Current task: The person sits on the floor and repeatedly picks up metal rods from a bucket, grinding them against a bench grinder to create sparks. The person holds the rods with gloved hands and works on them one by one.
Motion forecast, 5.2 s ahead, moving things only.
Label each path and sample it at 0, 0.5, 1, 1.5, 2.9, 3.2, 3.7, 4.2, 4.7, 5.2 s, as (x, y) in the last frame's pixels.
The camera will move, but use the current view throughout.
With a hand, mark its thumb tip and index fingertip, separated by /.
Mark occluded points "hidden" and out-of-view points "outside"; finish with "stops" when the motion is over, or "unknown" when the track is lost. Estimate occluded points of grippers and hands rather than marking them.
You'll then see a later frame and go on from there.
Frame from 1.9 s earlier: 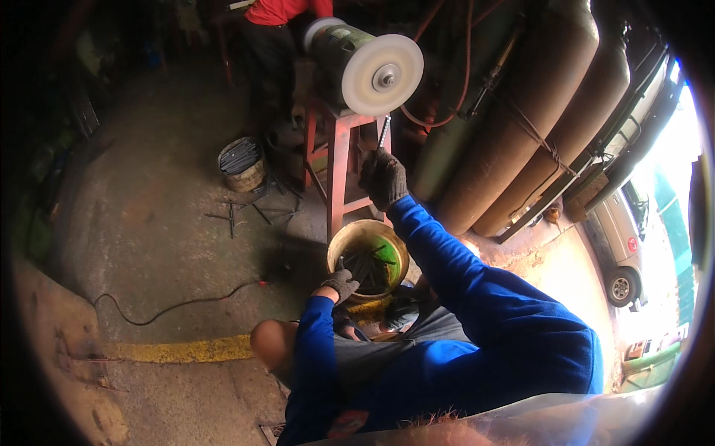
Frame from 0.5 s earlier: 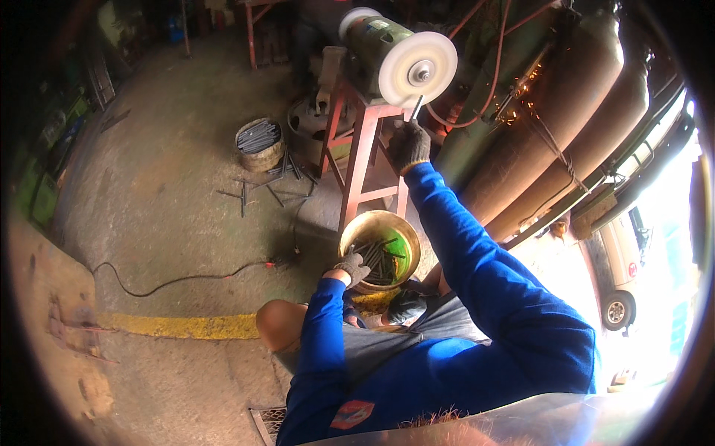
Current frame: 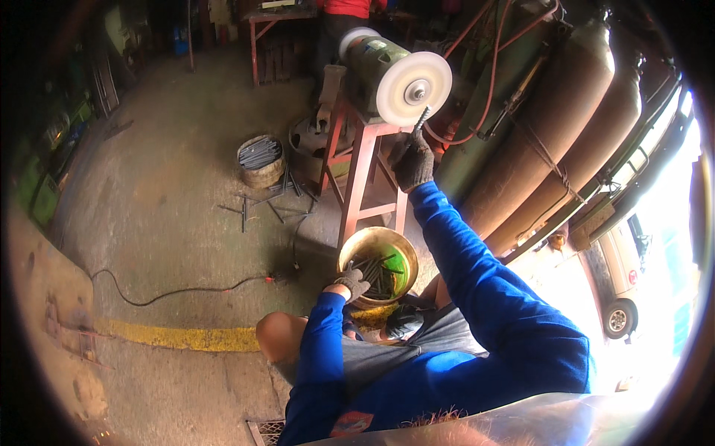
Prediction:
short ribbed steel rod: (419, 125) (407, 127) (401, 128) (400, 134) (401, 132) stops
left hand: (369, 285)/(360, 278) (367, 286)/(359, 282) (361, 284)/(355, 282) (354, 289)/(349, 282) (360, 288)/(352, 283) stops
right hand: (402, 136)/(397, 141) (407, 132)/(400, 141) (398, 135)/(386, 137) (390, 143)/(385, 151) (396, 140)/(388, 141) (393, 140)/(389, 150) (393, 132)/(382, 140) (378, 139)/(380, 150) (397, 134)/(389, 143) (378, 144)/(378, 148)

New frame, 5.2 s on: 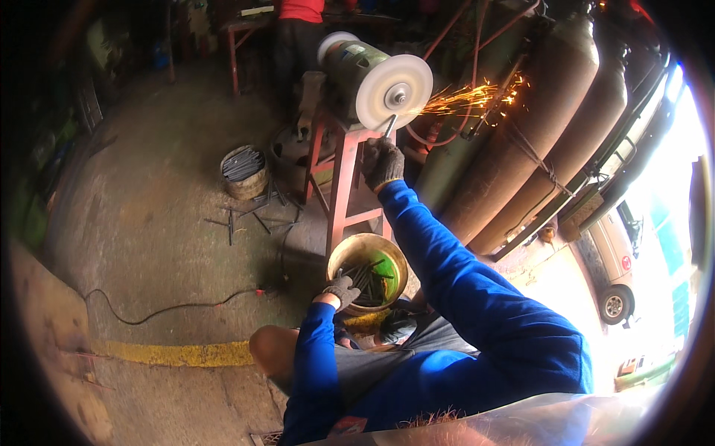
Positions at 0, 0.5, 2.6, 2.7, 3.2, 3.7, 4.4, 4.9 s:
short ribbed steel rod: (389, 129) (397, 128) (377, 232) (374, 266) (372, 266) (372, 239) (423, 152) (406, 134)
left hand: (358, 292)/(350, 286) (361, 287)/(353, 282) (343, 292)/(337, 288) (348, 293)/(342, 290) (341, 298)/(336, 295) (348, 305)/(343, 304) (364, 298)/(356, 294) (363, 295)/(354, 292)
right hand: (371, 145)/(371, 150) (380, 141)/(379, 141) (367, 247)/(366, 245) (361, 280)/(359, 276) (364, 280)/(361, 282) (380, 249)/(374, 251) (420, 171)/(411, 165) (391, 146)/(390, 141)

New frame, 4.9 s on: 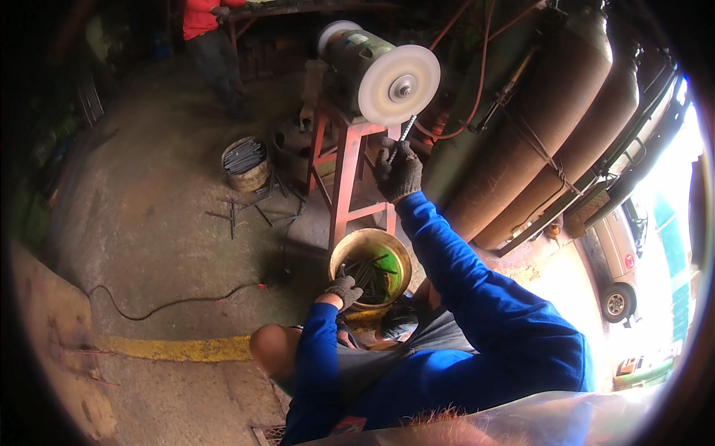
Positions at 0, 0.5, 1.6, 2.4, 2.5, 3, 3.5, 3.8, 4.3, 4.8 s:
short ribbed steel rod: (402, 136) (395, 127) (413, 120) (408, 117) (411, 115) (415, 115) (415, 116) (413, 116) (392, 189) (369, 263)
right hand: (387, 148)/(386, 143) (381, 145)/(381, 145) (422, 137)/(421, 133) (420, 130)/(422, 128) (422, 129)/(425, 126) (426, 129)/(427, 127) (432, 137)/(430, 129) (432, 135)/(429, 127) (391, 219)/(389, 212) (364, 282)/(355, 279)

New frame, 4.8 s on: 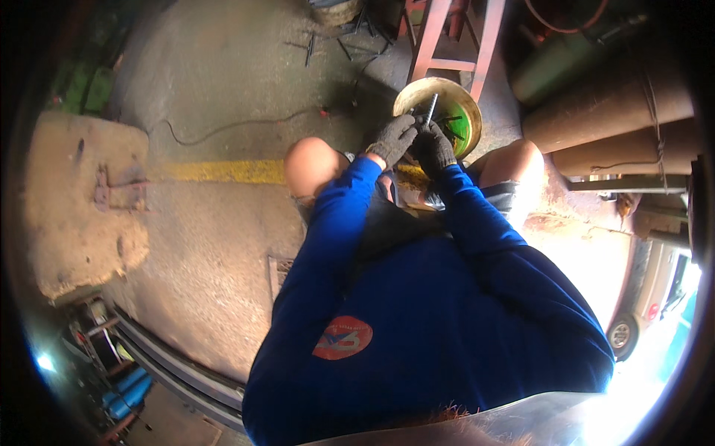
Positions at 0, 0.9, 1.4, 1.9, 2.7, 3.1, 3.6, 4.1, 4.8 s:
short ribbed steel rod: (409, 115) (468, 59) outside outside outside (458, 52) (451, 47) (477, 23) outside
left hand: (413, 132)/(411, 121) (392, 131)/(386, 119) (404, 130)/(400, 117) (406, 131)/(402, 119) (410, 127)/(404, 116) (404, 125)/(401, 116) (403, 127)/(398, 115) (406, 129)/(400, 116) (408, 130)/(403, 120)
right hand: (419, 131)/(411, 125) (456, 74)/(446, 66) (482, 4)/outside outside (539, 17)/(531, 9) (469, 72)/(465, 52) (454, 50)/(442, 45) (477, 21)/(468, 18) (478, 0)/outside

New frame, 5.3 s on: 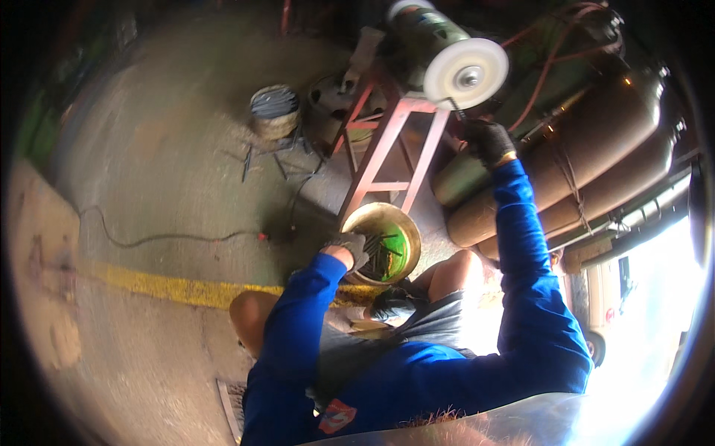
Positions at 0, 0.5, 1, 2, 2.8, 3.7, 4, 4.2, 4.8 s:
left hand: (365, 254)/(360, 244) (365, 247)/(359, 238) (340, 221)/(331, 205) (344, 211)/(333, 202) (345, 217)/(333, 212) (363, 223)/(350, 220) (362, 224)/(349, 222) (354, 222)/(341, 222) (363, 225)/(348, 224)
right hand: (470, 138)/(463, 131) (402, 258)/(392, 255) (367, 216)/(365, 208) (352, 239)/(356, 235) (375, 267)/(374, 261) (391, 271)/(390, 265) (384, 277)/(383, 270) (390, 273)/(389, 265) (417, 245)/(418, 246)

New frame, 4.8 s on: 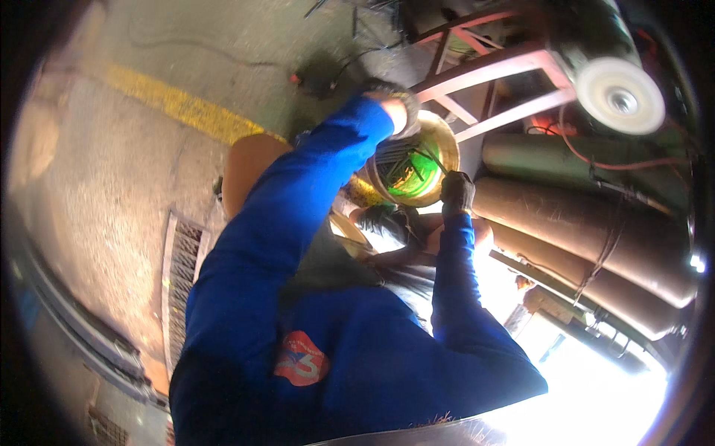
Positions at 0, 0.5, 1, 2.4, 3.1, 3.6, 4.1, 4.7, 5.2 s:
short ribbed steel rod: (440, 165) (461, 121) (468, 130) (576, 95) (573, 91) (568, 88) (562, 81) stops
left hand: (417, 126)/(400, 115) (460, 133)/(459, 131) (464, 139)/(467, 137) (413, 142)/(408, 121) stops
right hand: (445, 178)/(445, 180) (435, 169)/(439, 174) (452, 152)/(452, 145) (568, 95)/(558, 91) (565, 91)/(557, 94) (563, 91)/(550, 89) (530, 69)/(533, 68) (527, 73)/(535, 72) (552, 86)/(548, 81)

